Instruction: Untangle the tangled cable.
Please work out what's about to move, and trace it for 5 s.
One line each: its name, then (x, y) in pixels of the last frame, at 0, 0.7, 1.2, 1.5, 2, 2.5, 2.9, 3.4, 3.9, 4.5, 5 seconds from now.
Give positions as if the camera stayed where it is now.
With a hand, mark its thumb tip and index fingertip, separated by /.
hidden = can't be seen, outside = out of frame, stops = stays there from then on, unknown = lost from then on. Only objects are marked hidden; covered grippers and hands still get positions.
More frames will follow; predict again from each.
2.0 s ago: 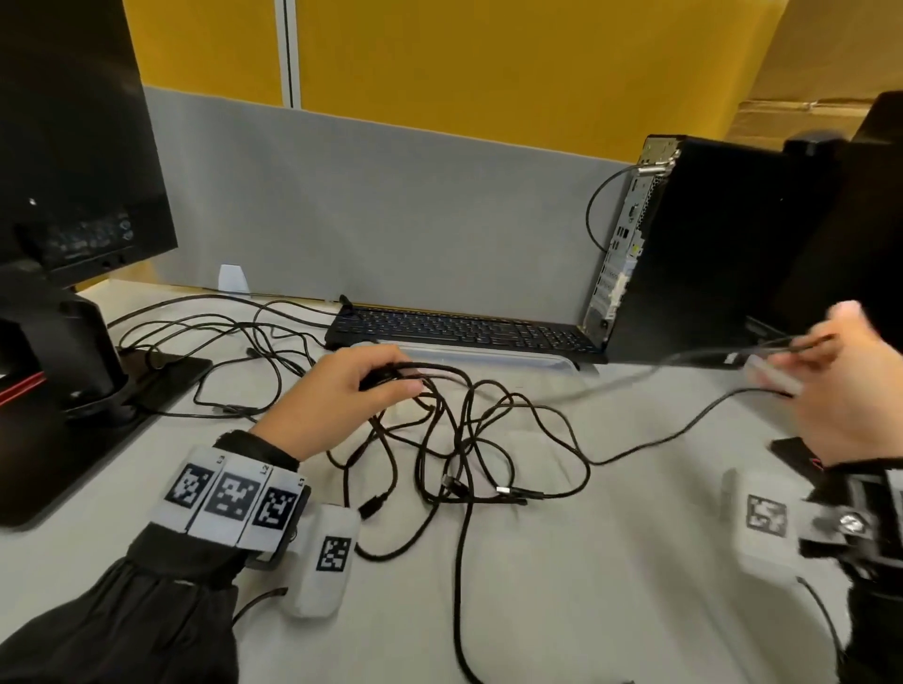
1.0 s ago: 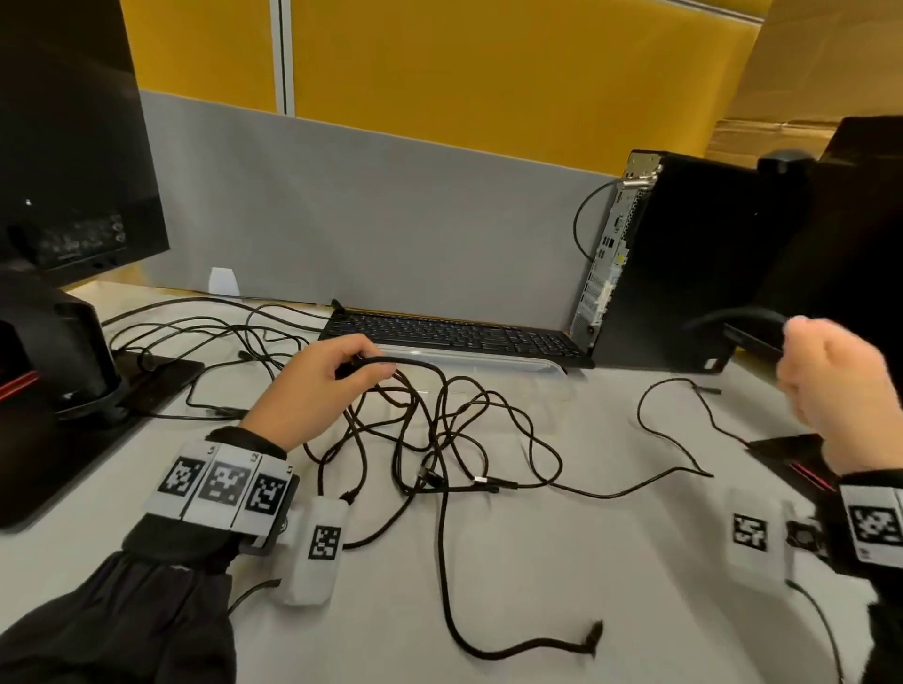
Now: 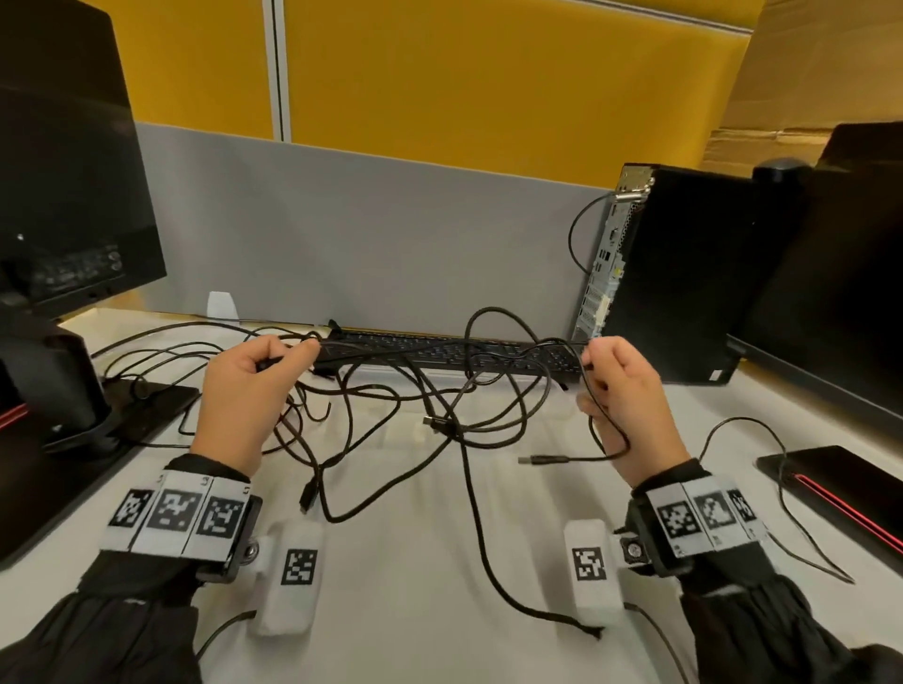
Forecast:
thick black cable: (437, 423) (476, 483) (442, 486) (429, 510) (430, 524) (452, 515) (442, 507) (435, 476) (415, 468) (421, 479) (413, 450)
thin black cable: (734, 423) (719, 429) (692, 438) (680, 444) (673, 447) (704, 431) (702, 432) (705, 432) (703, 431) (704, 429) (693, 433)
left hand: (312, 335)/(290, 374) (473, 425)/(480, 365) (388, 320)/(418, 391) (413, 356)/(403, 368) (428, 376)/(421, 361) (491, 452)/(475, 452) (456, 446)/(462, 445) (421, 383)/(406, 435) (277, 307)/(292, 332) (387, 362)/(348, 399) (402, 404)/(401, 384)
right hand: (590, 346)/(584, 363) (553, 356)/(541, 379) (521, 393)/(509, 417) (492, 422)/(484, 453) (485, 422)/(482, 448) (514, 398)/(496, 415) (513, 394)/(505, 410) (546, 378)/(539, 397) (561, 381)/(547, 400) (540, 376)/(522, 397) (594, 352)/(587, 366)

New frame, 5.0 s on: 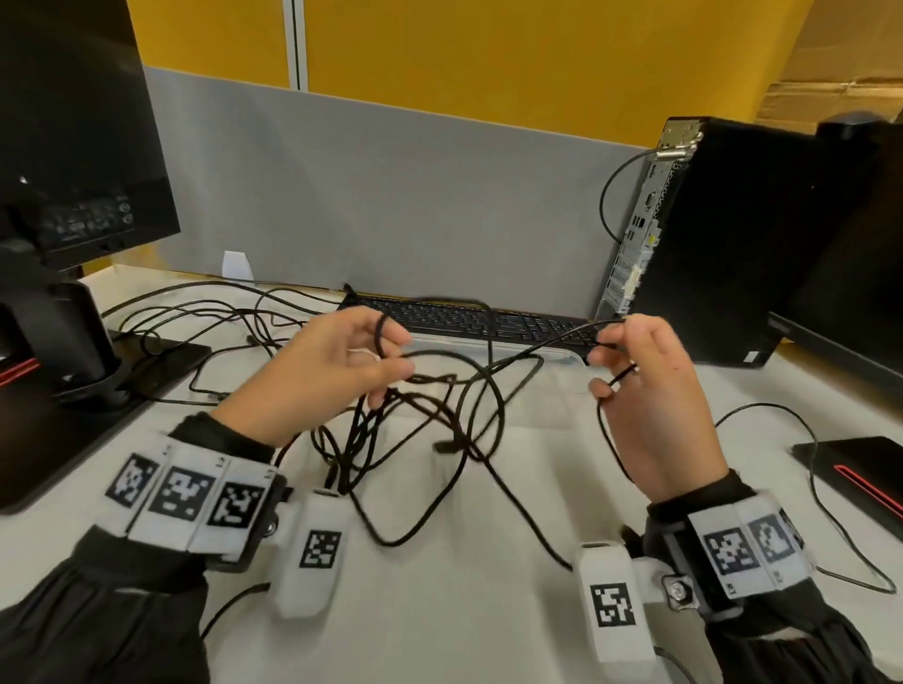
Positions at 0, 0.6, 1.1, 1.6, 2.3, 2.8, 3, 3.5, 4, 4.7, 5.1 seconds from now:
thick black cable: (423, 416) (390, 380) (384, 384) (376, 385) (355, 385) (370, 386) (381, 394) (390, 378) (429, 374) (438, 477) (423, 473)
thin black cable: (734, 412) (673, 413) (602, 403) (672, 381) (639, 485) (657, 438) stops
black USB cable: hidden hidden hidden hidden hidden hidden hidden (521, 323) (576, 285) (487, 303) (516, 475)
left hand: (413, 368)/(412, 346) (332, 308)/(320, 305) (337, 308)/(322, 310) (298, 315)/(287, 314) (280, 296)/(277, 300) (306, 299)/(300, 310) (334, 292)/(322, 308) (286, 279)/(269, 292) (267, 289)/(256, 302) (479, 458)/(490, 410) (442, 428)/(439, 401)
right hand: (625, 320)/(617, 334) (665, 329)/(675, 296) (604, 324)/(616, 364) (877, 358)/(832, 382) (652, 557)/(634, 501) (646, 362)/(635, 343) (477, 401)/(483, 403) (640, 295)/(637, 273) (845, 240)/(877, 199) (583, 171)/(564, 116) (560, 330)/(561, 342)

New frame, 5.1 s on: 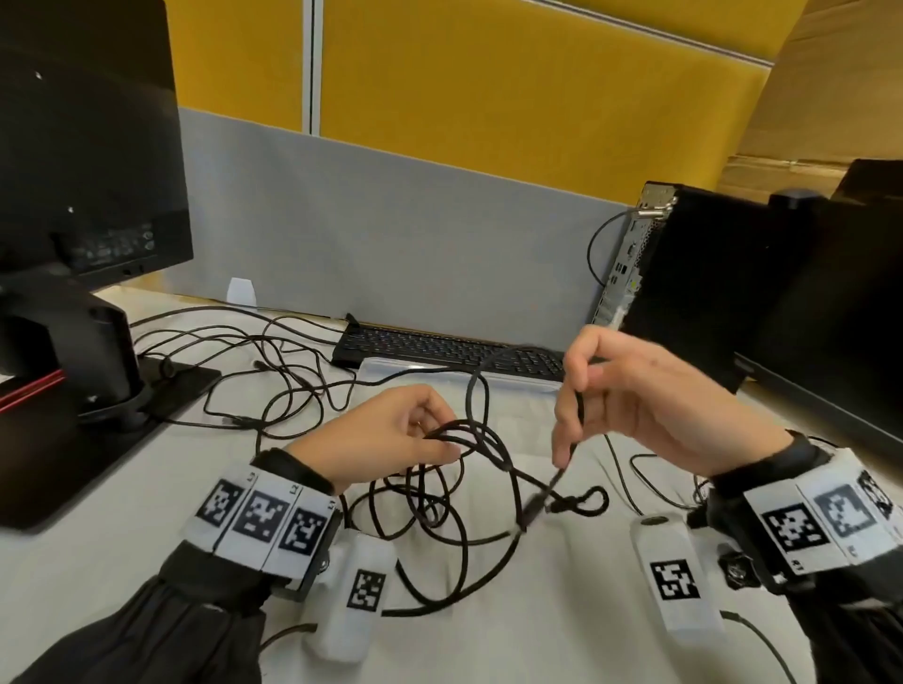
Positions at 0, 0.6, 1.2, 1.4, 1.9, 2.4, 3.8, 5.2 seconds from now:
thick black cable: (444, 494) (457, 490) (459, 452) (449, 471) (407, 462) (460, 474) (491, 546) (446, 429)
black USB cable: (536, 494) (513, 497) hidden hidden hidden hidden hidden hidden
left hand: (462, 451)/(459, 427) (431, 382)/(446, 365) (410, 353)/(420, 379) (417, 341)/(442, 358) (385, 302)/(431, 290) (463, 415)/(459, 358) (423, 487)/(442, 476) (392, 377)/(407, 367)
right hand: (576, 366)/(581, 377) (512, 394)/(506, 420) (631, 360)/(609, 377) (561, 407)/(539, 436) (435, 472)/(400, 454) (534, 375)/(528, 419) (609, 533)/(569, 468) (503, 340)/(493, 354)

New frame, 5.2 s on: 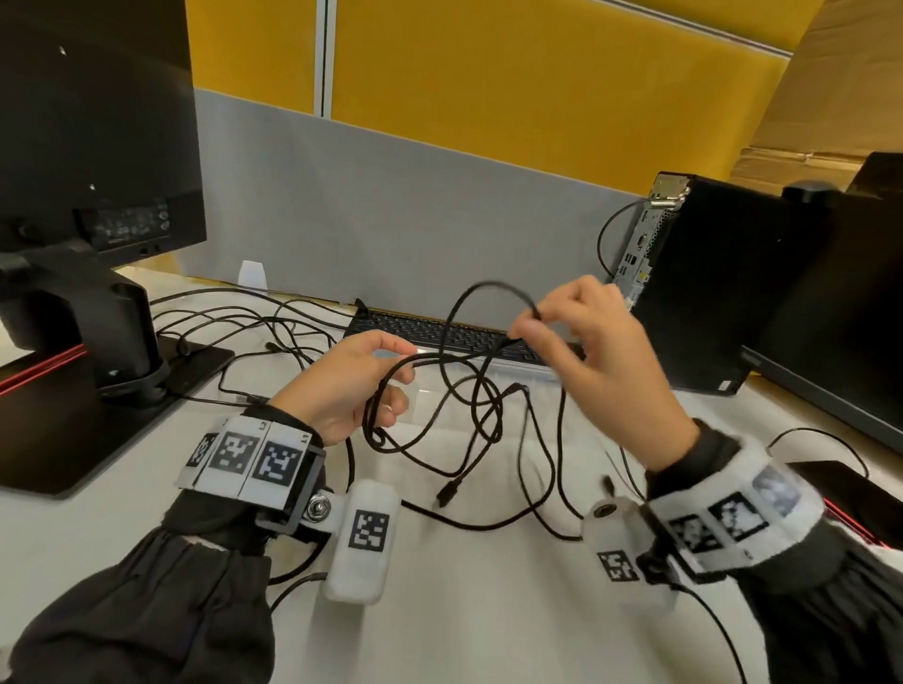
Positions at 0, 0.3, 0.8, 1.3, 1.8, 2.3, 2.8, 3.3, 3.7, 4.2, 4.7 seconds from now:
thick black cable: (459, 409) (473, 401) (455, 444) (450, 422) (445, 402) (463, 411) (453, 402) (448, 365) (443, 360) (438, 378) (429, 367)
black USB cable: hidden hidden hidden (578, 303) (581, 345) (596, 394) (565, 462) (597, 361) (646, 345) (556, 457) (543, 446)
left hand: (406, 359)/(420, 349) (414, 333)/(421, 353) (477, 350)/(482, 341) (472, 353)/(470, 364) (439, 342)/(431, 375) (455, 400)/(442, 389) (448, 370)/(438, 369) (419, 339)/(408, 355) (403, 331)/(397, 346) (400, 326)/(402, 341) (411, 350)/(402, 365)
right hand: (518, 322)/(507, 336) (643, 248)/(624, 272) (500, 256)/(492, 292) (716, 164)/(680, 193) (693, 259)/(681, 267) (671, 310)/(646, 370) (522, 415)/(511, 433) (664, 294)/(647, 336) (849, 323)/(826, 329) (579, 376)/(585, 297) (611, 314)/(601, 339)

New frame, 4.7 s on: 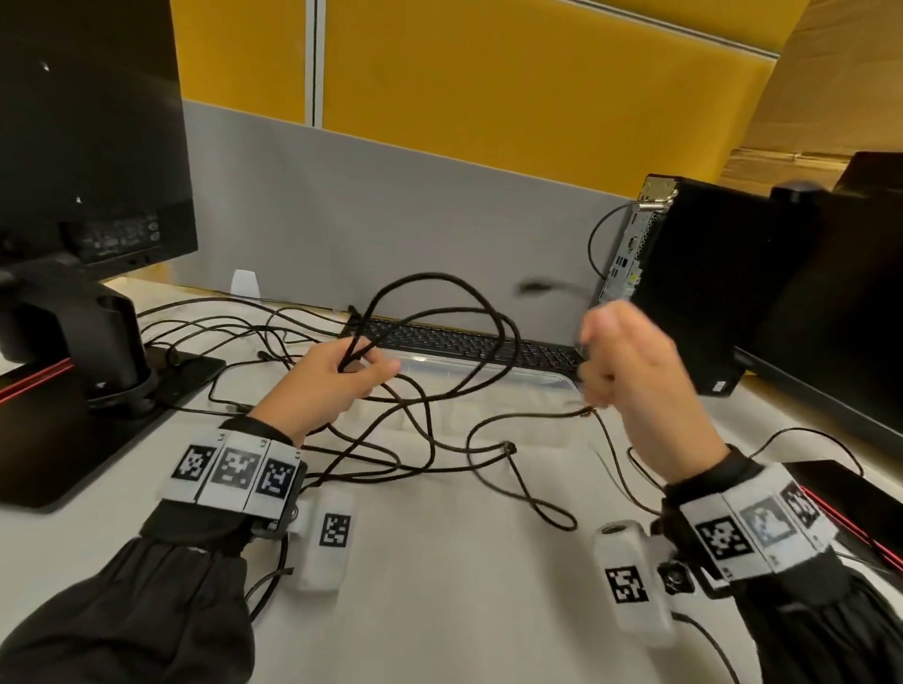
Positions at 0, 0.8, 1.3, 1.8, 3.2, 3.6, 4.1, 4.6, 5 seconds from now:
thick black cable: (416, 374) (406, 376) (385, 376) (390, 381) (377, 382) (376, 385) (376, 385) (413, 394) (436, 434)
black USB cable: (529, 451) (517, 510) (632, 340) (548, 510) (498, 512) (528, 480) (554, 491) (565, 459) (591, 451)
left hand: (398, 357)/(389, 373) (381, 325)/(375, 355) (334, 316)/(338, 359) (347, 313)/(345, 352) (315, 302)/(327, 331) (303, 304)/(309, 343) (298, 305)/(309, 344) (424, 339)/(411, 352) (439, 411)/(381, 429)
right hand: (595, 318)/(584, 344) (488, 408)/(484, 435) (790, 305)/(791, 310) (619, 360)/(626, 324) (490, 425)/(467, 436) (532, 394)/(523, 402) (538, 450)/(532, 445) (529, 431)/(510, 388) (528, 390)/(522, 383)

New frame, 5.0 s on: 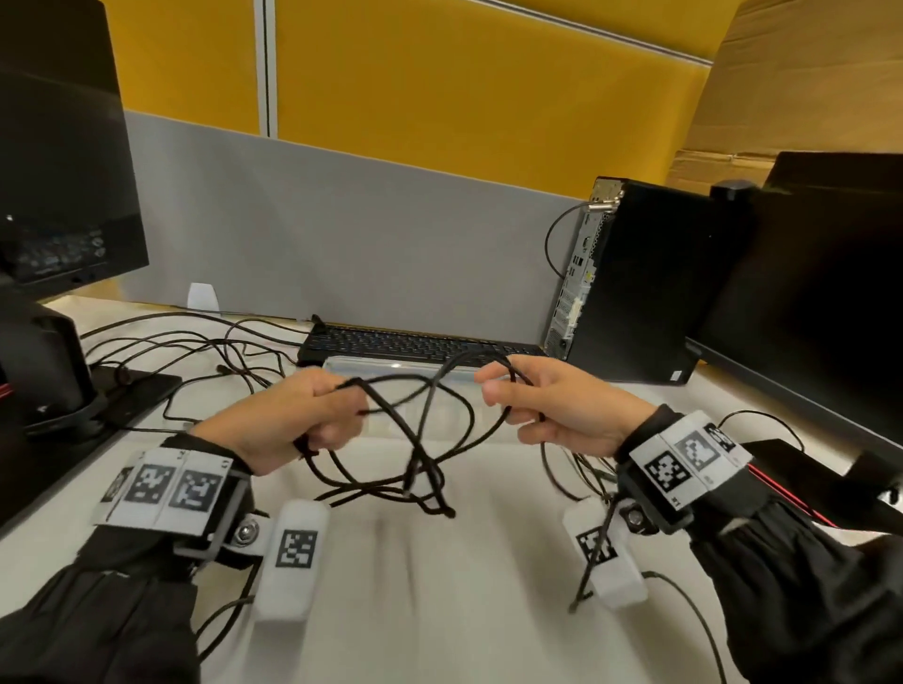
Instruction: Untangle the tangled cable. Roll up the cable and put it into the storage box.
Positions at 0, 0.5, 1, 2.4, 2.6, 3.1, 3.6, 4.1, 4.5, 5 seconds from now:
thick black cable: (388, 437) (344, 386) (360, 400) (423, 439) (418, 433) (393, 429) (446, 328) (445, 478) (424, 405) (461, 334)
black USB cable: (543, 444) (643, 402) (664, 434) (649, 409) (651, 438) (653, 430) stops
left hand: (387, 414)/(334, 436) (295, 341)/(253, 361) (325, 342)/(286, 366) (406, 360)/(407, 382) (396, 356)/(390, 372) (322, 317)/(333, 311) (261, 280)/(266, 327) (356, 379)/(309, 395) (417, 397)/(372, 405) (367, 352)/(362, 375)
right hand: (482, 389)/(477, 383) (689, 297)/(676, 337) (661, 384)/(652, 367) (615, 369)/(611, 392) (667, 402)/(690, 403) (472, 364)/(492, 405) (642, 345)/(653, 370) (796, 292)/(827, 294) (416, 426)/(413, 409) (650, 263)/(636, 299)

